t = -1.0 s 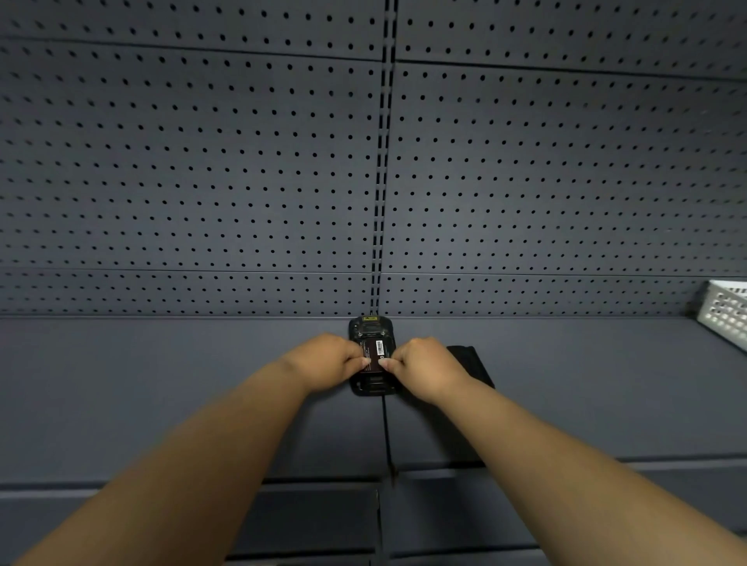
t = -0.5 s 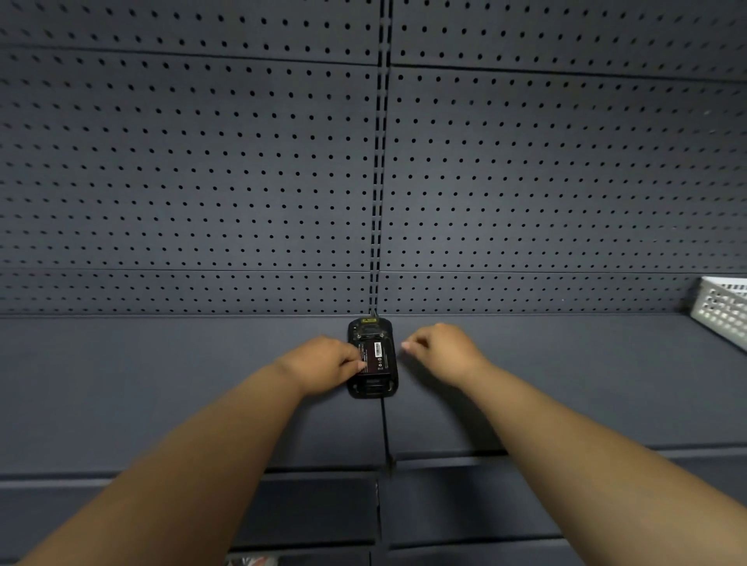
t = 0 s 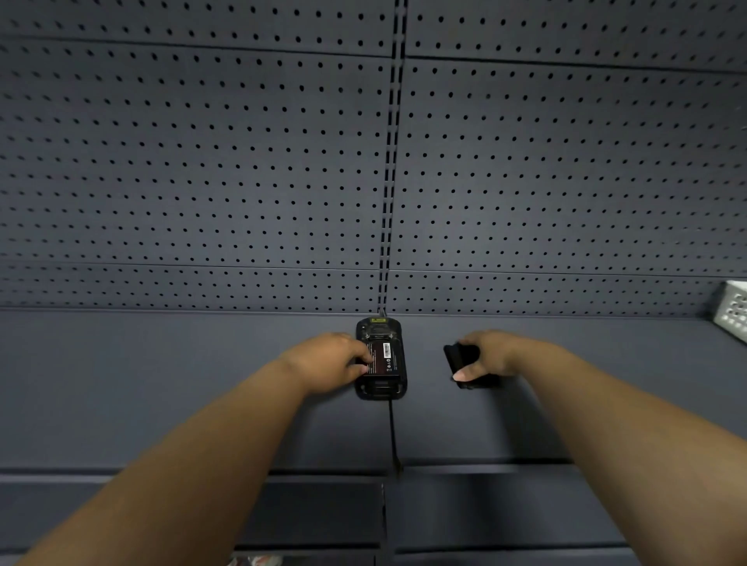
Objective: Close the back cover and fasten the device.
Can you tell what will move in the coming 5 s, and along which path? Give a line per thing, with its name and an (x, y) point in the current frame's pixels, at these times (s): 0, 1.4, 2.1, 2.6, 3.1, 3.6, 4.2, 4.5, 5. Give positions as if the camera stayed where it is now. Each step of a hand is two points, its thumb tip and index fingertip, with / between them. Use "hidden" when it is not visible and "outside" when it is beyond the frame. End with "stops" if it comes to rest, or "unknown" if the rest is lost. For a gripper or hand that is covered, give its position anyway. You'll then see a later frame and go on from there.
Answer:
black back cover: (472, 365) (378, 350) (378, 359) stops
left hand: (364, 366)/(369, 356) (367, 395)/(373, 332) (368, 395)/(381, 340) (368, 395)/(380, 346) (366, 394)/(380, 347) (367, 396)/(385, 343) (367, 395)/(382, 350) (367, 397)/(380, 351) (366, 397)/(376, 349)
right hand: (451, 377)/(460, 346) (371, 325)/(371, 319) (382, 343)/(389, 333) (381, 345)/(389, 322) (381, 344)/(390, 325) (380, 354)/(386, 334) (383, 352)/(389, 325) (385, 349)/(393, 330) (385, 349)/(395, 334)

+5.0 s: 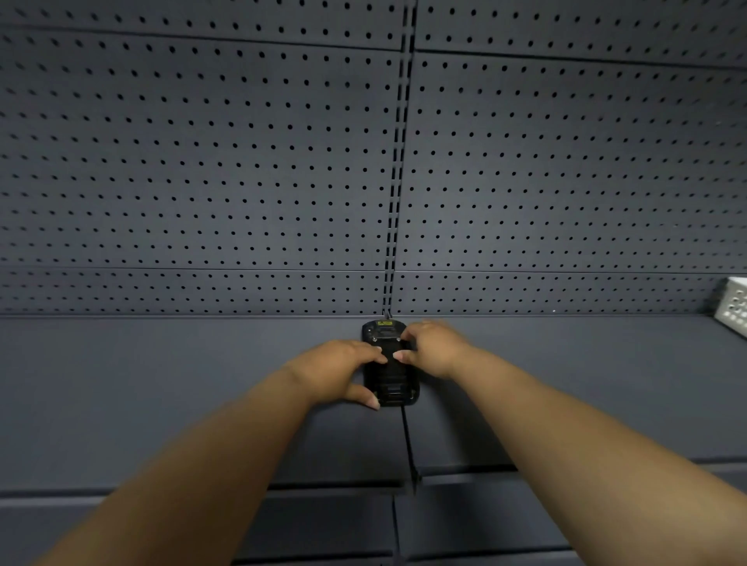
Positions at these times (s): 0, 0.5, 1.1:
left hand: (377, 404)/(385, 353) (375, 404)/(376, 331) (377, 405)/(373, 334)

